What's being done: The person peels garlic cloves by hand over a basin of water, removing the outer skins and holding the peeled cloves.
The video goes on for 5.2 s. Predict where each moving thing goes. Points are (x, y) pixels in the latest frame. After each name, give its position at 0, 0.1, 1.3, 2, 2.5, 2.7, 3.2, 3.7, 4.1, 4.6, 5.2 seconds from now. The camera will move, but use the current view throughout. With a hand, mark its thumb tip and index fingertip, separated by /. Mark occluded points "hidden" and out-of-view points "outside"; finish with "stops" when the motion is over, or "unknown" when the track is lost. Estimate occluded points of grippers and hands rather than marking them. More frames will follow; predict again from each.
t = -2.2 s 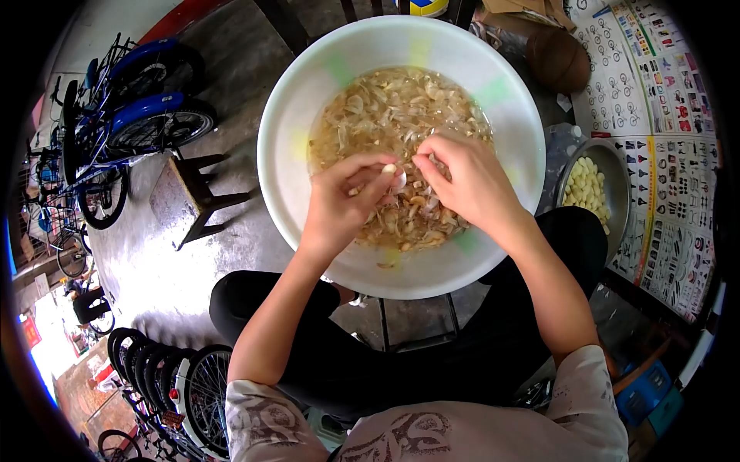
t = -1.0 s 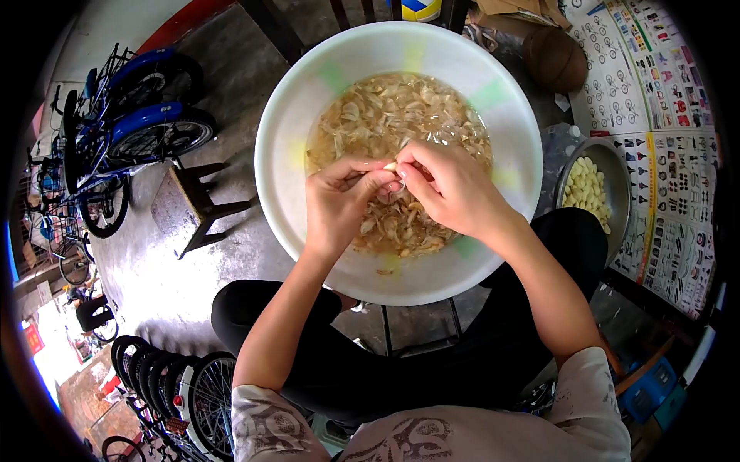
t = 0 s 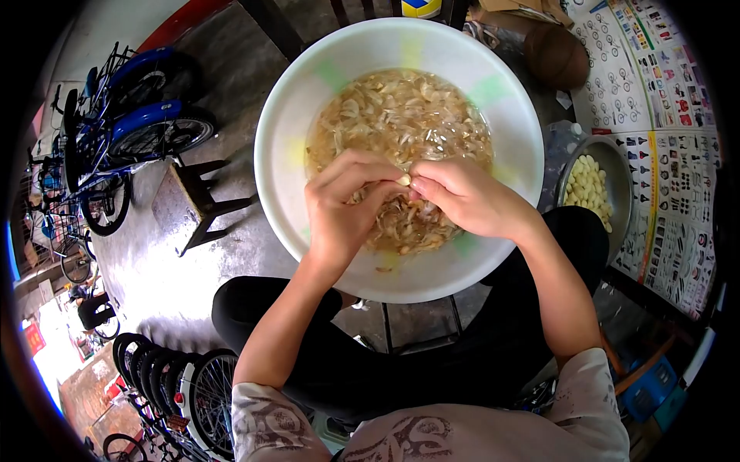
small pale garlic clove: (404, 180) (404, 180) (404, 194) (399, 195) (372, 164) (377, 167) hidden hidden hidden hidden hidden
slender garlic clove: hidden hidden hidden hidden hidden hidden hidden (417, 144) (399, 148) (389, 154) (401, 193)
left hand: (386, 183)/(390, 171) (386, 184)/(390, 172) (388, 198)/(392, 193) (392, 200)/(393, 184) (371, 169)/(372, 158) (374, 176)/(381, 168) (358, 186)/(362, 184) (373, 160)/(379, 164) (397, 161)/(393, 142) (389, 161)/(388, 145) (394, 199)/(396, 189)
right hand: (415, 182)/(415, 194) (416, 183)/(415, 194) (414, 201)/(421, 211) (412, 202)/(413, 208) (416, 187)/(431, 199) (408, 182)/(415, 189) (434, 169)/(430, 158) (414, 157)/(412, 141) (403, 175)/(404, 139) (414, 162)/(401, 120) (415, 194)/(415, 185)

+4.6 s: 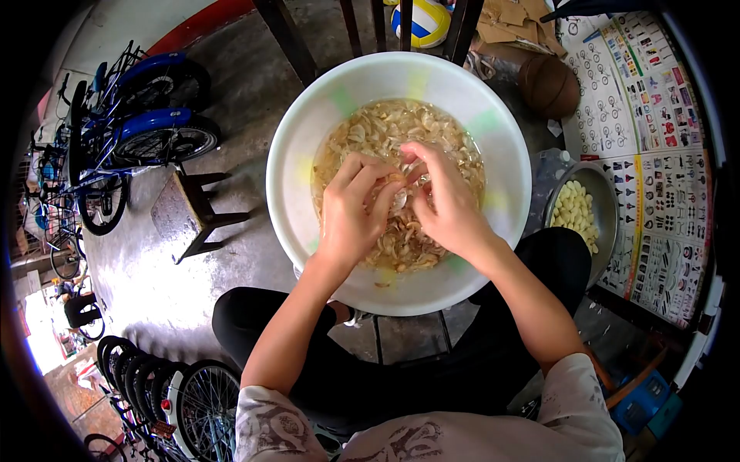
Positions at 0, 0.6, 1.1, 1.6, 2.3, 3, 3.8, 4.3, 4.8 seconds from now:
slender garlic clove: (395, 178) (405, 213) (398, 204) (400, 192) (371, 178) (399, 197) (384, 189) (390, 196) (398, 212)
left hand: (395, 184)/(395, 170) (398, 218)/(400, 209) (395, 214)/(397, 207) (394, 203)/(390, 195) (372, 183)/(378, 175) (391, 204)/(392, 197) (384, 198)/(382, 193) (392, 205)/(387, 190) (402, 224)/(399, 204)
right hand: (417, 186)/(408, 149) (417, 214)/(419, 206) (409, 213)/(410, 205) (412, 191)/(406, 177) (417, 203)/(407, 196) (407, 196)/(409, 190) (407, 201)/(404, 195) (409, 190)/(403, 174) (411, 213)/(414, 206)

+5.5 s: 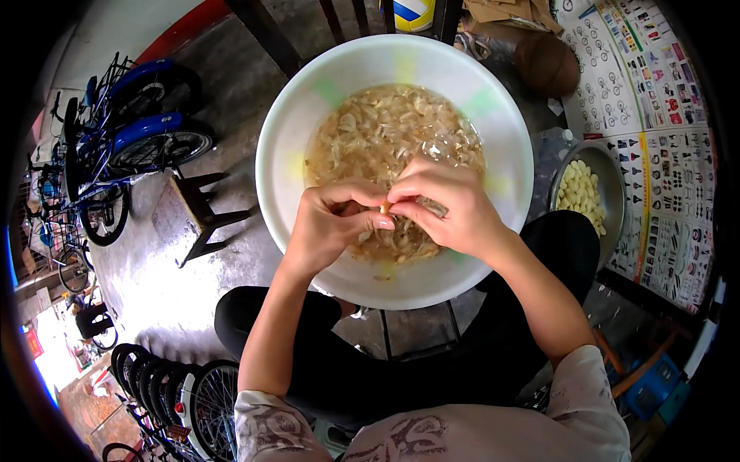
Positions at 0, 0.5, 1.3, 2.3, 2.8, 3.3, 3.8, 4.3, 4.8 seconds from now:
slender garlic clove: (385, 208) (386, 216) (384, 214) (377, 201) (380, 205) (378, 193) (362, 184) (371, 176) (371, 181)
left hand: (387, 220)/(389, 203) (388, 227)/(386, 214) (392, 224)/(388, 211) (395, 213)/(379, 195) (399, 219)/(376, 201) (374, 192)/(377, 177) (348, 173)/(361, 178) (370, 166)/(366, 168) (371, 173)/(369, 170)
right hand: (396, 208)/(399, 199) (397, 214)/(403, 206) (394, 210)/(395, 199) (391, 204)/(390, 191) (392, 204)/(399, 197) (391, 201)/(398, 193) (390, 209)/(391, 201) (399, 208)/(396, 202) (403, 173)/(396, 163)

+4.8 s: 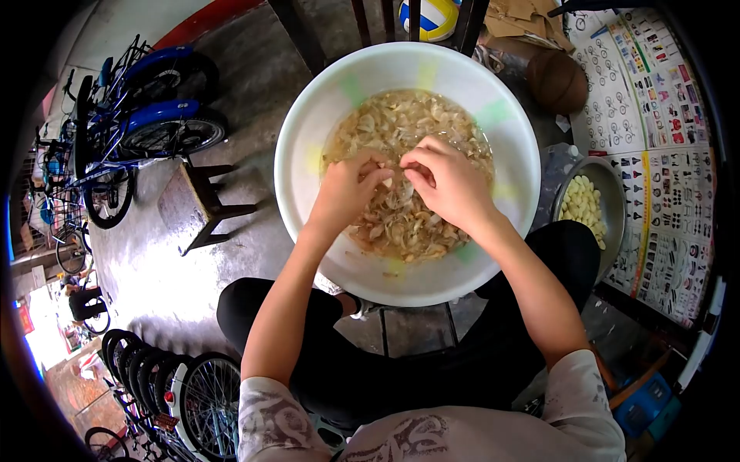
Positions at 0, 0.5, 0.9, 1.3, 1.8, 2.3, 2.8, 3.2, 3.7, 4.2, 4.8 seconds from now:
left hand: (388, 172)/(386, 169) (390, 168)/(395, 166) (391, 176)/(397, 168) (385, 173)/(391, 167) (393, 187)/(395, 153) (389, 185)/(390, 153) (380, 176)/(382, 171) (366, 162)/(365, 160) (329, 139)/(338, 125) (324, 141)/(330, 129) (332, 141)/(339, 129)
right hand: (419, 174)/(413, 164) (402, 189)/(391, 165) (436, 166)/(428, 156) (410, 179)/(408, 160) (409, 197)/(409, 187) (407, 184)/(413, 182) (430, 152)/(430, 147) (430, 150)/(433, 151) (380, 185)/(375, 174) (372, 236)/(359, 209) (368, 250)/(348, 226)

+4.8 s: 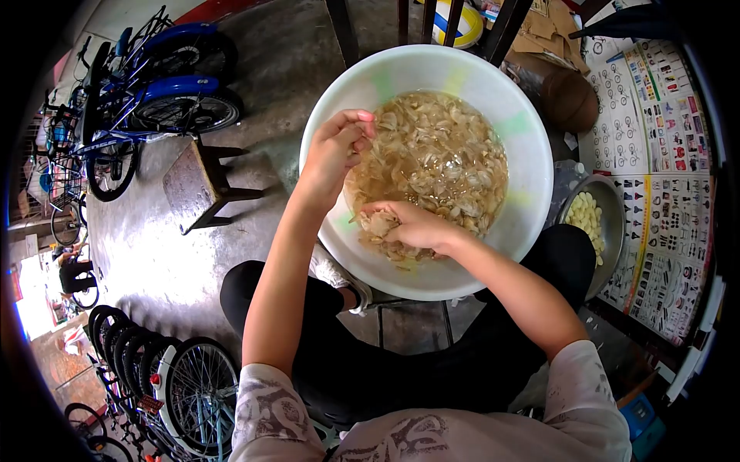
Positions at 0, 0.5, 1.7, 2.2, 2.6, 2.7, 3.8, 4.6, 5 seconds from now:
plump garlic clove: hidden hidden (395, 147) (393, 149) (390, 147) (392, 146) (412, 160) (416, 154) (403, 143)
handful of wet garlic skins: (379, 225) (399, 188) hidden hidden hidden hidden hidden hidden hidden
left hand: (364, 130)/(372, 119) (363, 138)/(368, 145) (394, 146)/(399, 147) (395, 151)/(390, 146) (390, 149)/(384, 144) (389, 145)/(383, 145) (403, 152)/(405, 156) (414, 154)/(422, 138) (398, 138)/(412, 138)
right hand: (385, 241)/(365, 217) (400, 188)/(390, 171) (424, 172)/(420, 168) (425, 200)/(411, 188) (438, 203)/(426, 186) (442, 180)/(425, 159) (428, 162)/(424, 156) (432, 149)/(426, 151) (431, 177)/(432, 171)

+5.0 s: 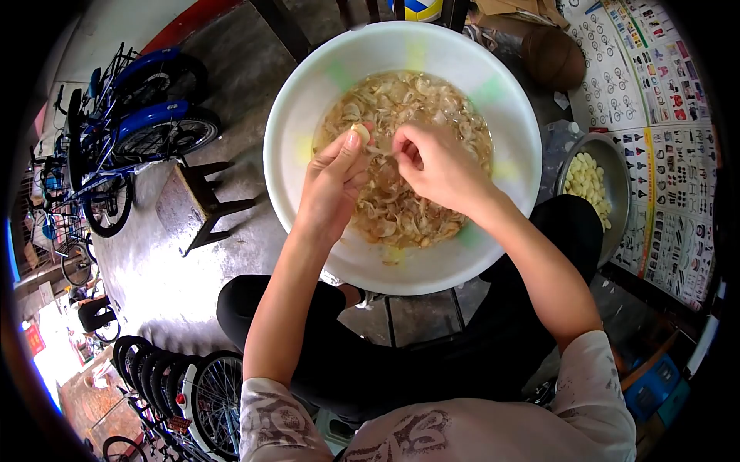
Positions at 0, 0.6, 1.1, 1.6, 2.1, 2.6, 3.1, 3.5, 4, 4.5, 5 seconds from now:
plump garlic clove: (361, 134) (384, 156) (381, 148) (382, 137) (386, 138) (386, 141) (391, 138) (400, 141) (394, 150) (398, 151) (400, 154)
left hand: (352, 130)/(372, 126) (388, 166)/(374, 162) (384, 157)/(373, 156) (374, 145)/(372, 138) (369, 153)/(370, 149) (368, 157)/(372, 153) (383, 153)/(392, 163) (379, 158)/(386, 151) (374, 146)/(378, 142) (360, 135)/(360, 135) (358, 132)/(360, 134)
right hand: (400, 164)/(400, 157) (395, 156)/(395, 149) (393, 150)/(382, 139) (389, 138)/(379, 131) (395, 137)/(388, 129) (395, 141)/(385, 130) (399, 149)/(387, 124) (404, 144)/(391, 127) (409, 148)/(388, 138) (407, 147)/(390, 136) (398, 162)/(388, 147)

